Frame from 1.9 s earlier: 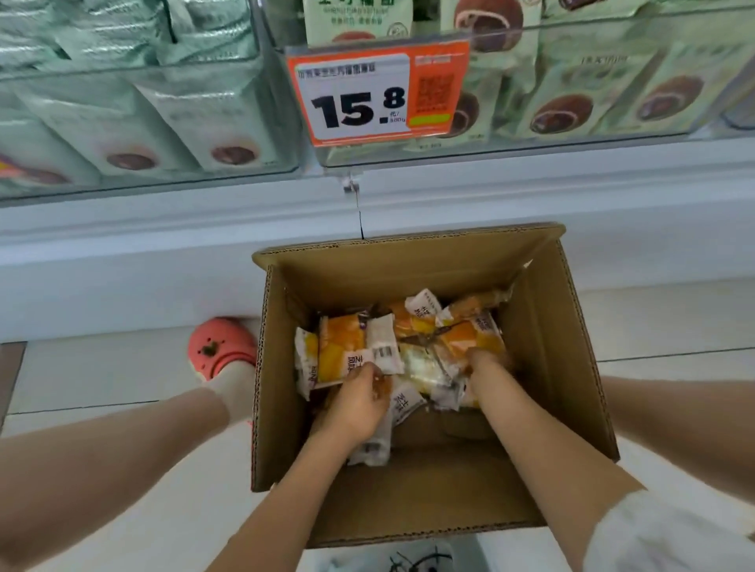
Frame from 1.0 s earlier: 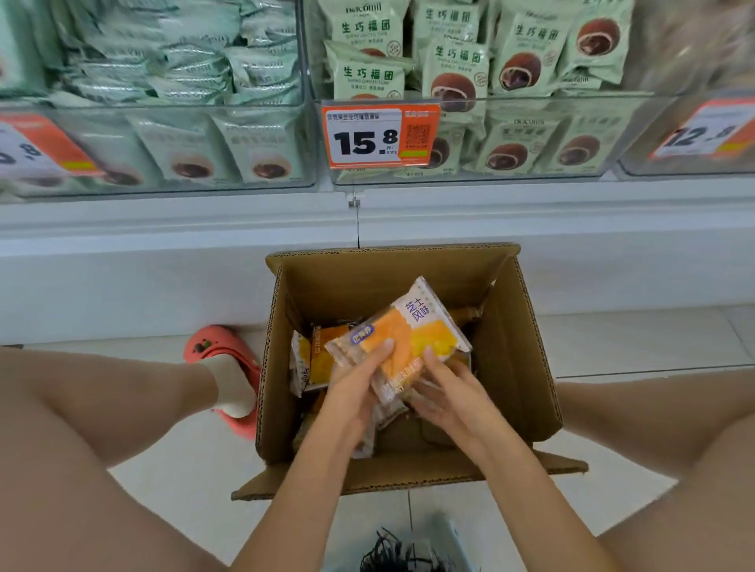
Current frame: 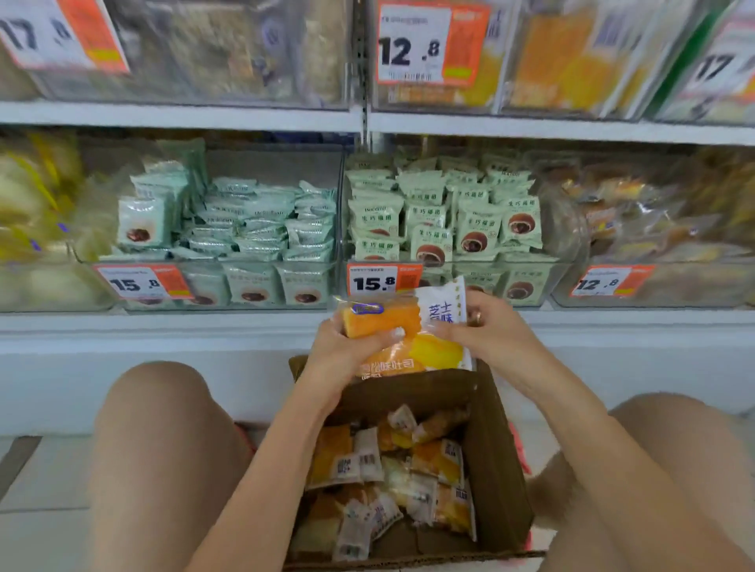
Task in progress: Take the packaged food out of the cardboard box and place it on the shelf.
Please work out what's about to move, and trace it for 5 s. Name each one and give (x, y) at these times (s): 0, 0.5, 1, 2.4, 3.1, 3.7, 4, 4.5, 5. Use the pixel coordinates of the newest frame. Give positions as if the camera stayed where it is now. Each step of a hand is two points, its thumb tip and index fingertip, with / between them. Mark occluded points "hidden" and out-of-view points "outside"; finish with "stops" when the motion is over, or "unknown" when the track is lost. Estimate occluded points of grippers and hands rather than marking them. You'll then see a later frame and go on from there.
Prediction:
orange cheese toast packet: (405, 334) outside outside hidden hidden hidden hidden hidden hidden
orange cheese toast packet: hidden hidden hidden hidden (400, 409) (376, 431) (395, 421) (408, 456) (385, 388)
left hand: (404, 336)/(388, 316) outside outside (333, 465)/(330, 435) (353, 456)/(344, 443) (374, 430)/(381, 432) (372, 415)/(380, 416) (417, 434)/(414, 421) (360, 361)/(382, 358)
right hand: (424, 321)/(426, 298) outside outside (357, 466)/(365, 461) (400, 419)/(396, 423) (424, 416)/(418, 416) (444, 403)/(435, 411) (431, 389)/(425, 381) (428, 378)/(420, 369)

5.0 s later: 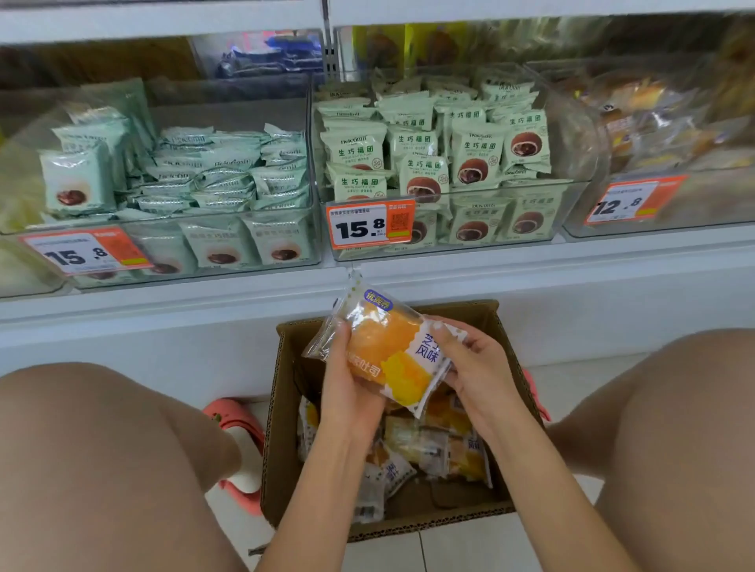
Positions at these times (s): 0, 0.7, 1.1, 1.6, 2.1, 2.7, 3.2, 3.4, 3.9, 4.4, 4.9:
orange cheese toast packet: (385, 344) outside outside outside outside hidden hidden hidden hidden hidden hidden
orange cheese toast packet: hidden hidden hidden hidden hidden hidden (341, 425) (337, 426) (362, 401) (385, 424) (382, 394)
left hand: (352, 317)/(378, 313) outside outside outside outside (366, 381)/(371, 351) (340, 490)/(339, 461) (335, 484)/(338, 467) (326, 433)/(332, 440) (335, 383)/(360, 403) (320, 360)/(340, 395)
right hand: (433, 328)/(422, 320) outside outside outside outside (401, 333)/(402, 320) (360, 438)/(375, 433) (350, 443)/(359, 450) (395, 379)/(394, 387) (429, 378)/(423, 389) (436, 364)/(425, 381)

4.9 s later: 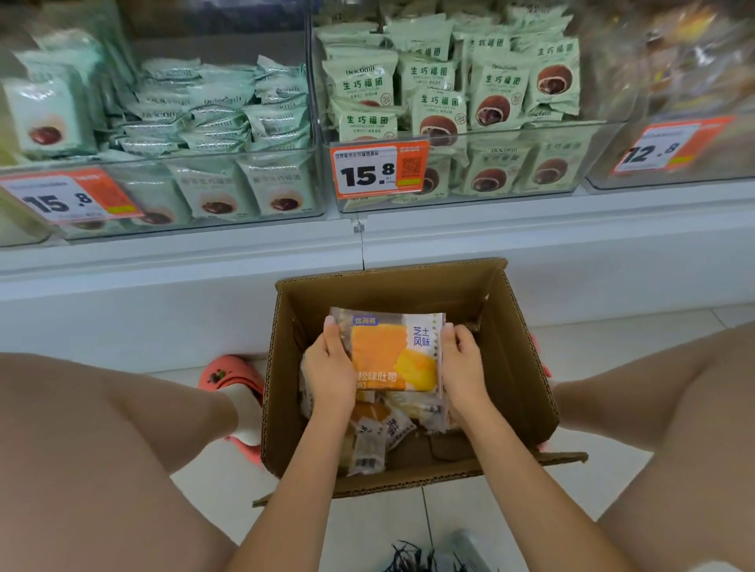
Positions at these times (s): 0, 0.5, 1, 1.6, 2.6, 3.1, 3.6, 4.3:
orange cheese toast packet: (389, 351) (459, 34) outside outside outside outside stops
left hand: (326, 317)/(347, 352) outside/(339, 19) outside outside outside outside (379, 328)/(381, 311) (356, 416)/(351, 401)
right hand: (445, 322)/(433, 339) outside outside outside outside outside (427, 322)/(430, 303) (424, 406)/(444, 356)

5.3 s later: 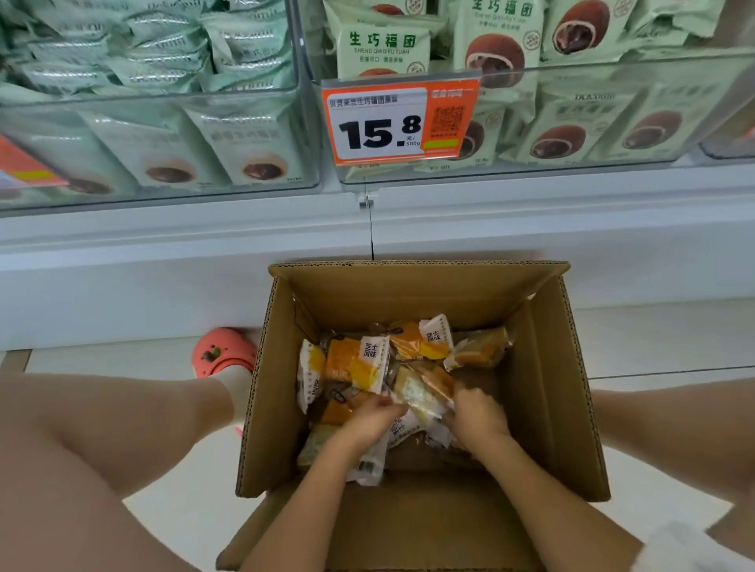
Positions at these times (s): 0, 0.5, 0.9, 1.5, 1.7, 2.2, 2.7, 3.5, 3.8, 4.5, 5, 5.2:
orange cheese toast packet: (425, 393) (390, 396) (407, 328) hidden hidden hidden hidden hidden hidden hidden hidden hidden
left hand: (408, 403)/(396, 397) (398, 386)/(391, 371) (416, 333)/(405, 301) unknown
right hand: (446, 405)/(452, 393) (411, 365)/(412, 318) (448, 302)/(444, 282) unknown

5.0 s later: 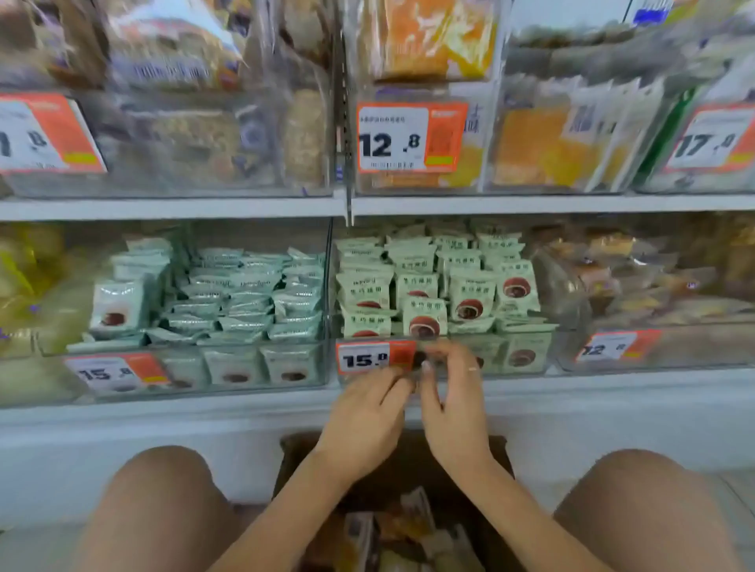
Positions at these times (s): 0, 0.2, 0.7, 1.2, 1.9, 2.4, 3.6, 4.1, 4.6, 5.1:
orange cheese toast packet: (451, 550) (449, 551) (448, 554) outside (424, 502) (410, 525) outside (390, 503) (668, 59) outside
left hand: (395, 400)/(408, 387) (360, 503)/(367, 486) outside/(329, 557) (379, 549)/(369, 522) (376, 468)/(382, 476) (351, 500)/(372, 527) (386, 496)/(428, 539) (407, 500)/(410, 476) (342, 144)/(350, 146) (406, 81)/(396, 36)
right hand: (421, 362)/(417, 347) (413, 508)/(410, 477) outside/(459, 533) (423, 568)/outside (460, 505)/(449, 507) (465, 524)/(450, 522) (453, 467)/(441, 479) (423, 507)/(418, 496) (703, 63)/(681, 94) outside

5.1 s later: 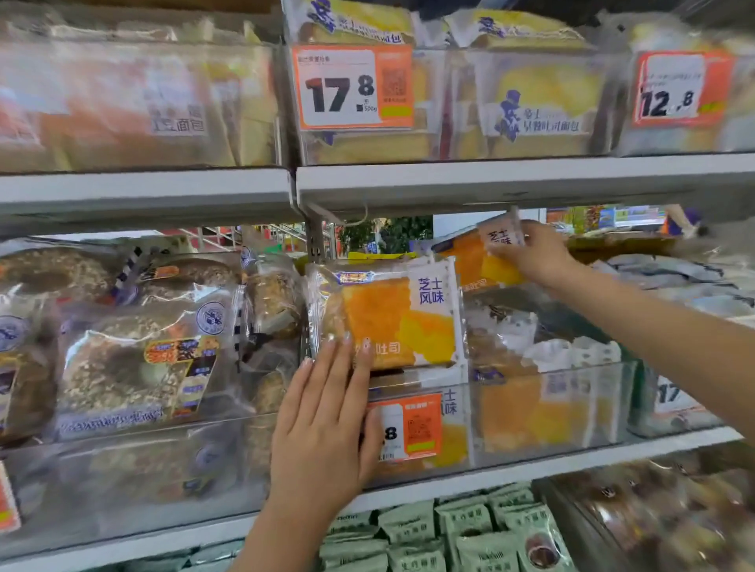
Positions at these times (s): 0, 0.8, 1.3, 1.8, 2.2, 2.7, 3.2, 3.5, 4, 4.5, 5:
orange cheese toast packet: (478, 254) (461, 275) (459, 273) (483, 364) hidden hidden hidden hidden hidden hidden hidden
left hand: (374, 390)/(360, 342) (372, 390)/(359, 343) (369, 391)/(356, 341) outside outside outside outside outside outside outside outside
right hand: (486, 241)/(499, 235) (457, 267)/(459, 269) (459, 270)/(480, 265) outside outside outside outside outside outside outside outside

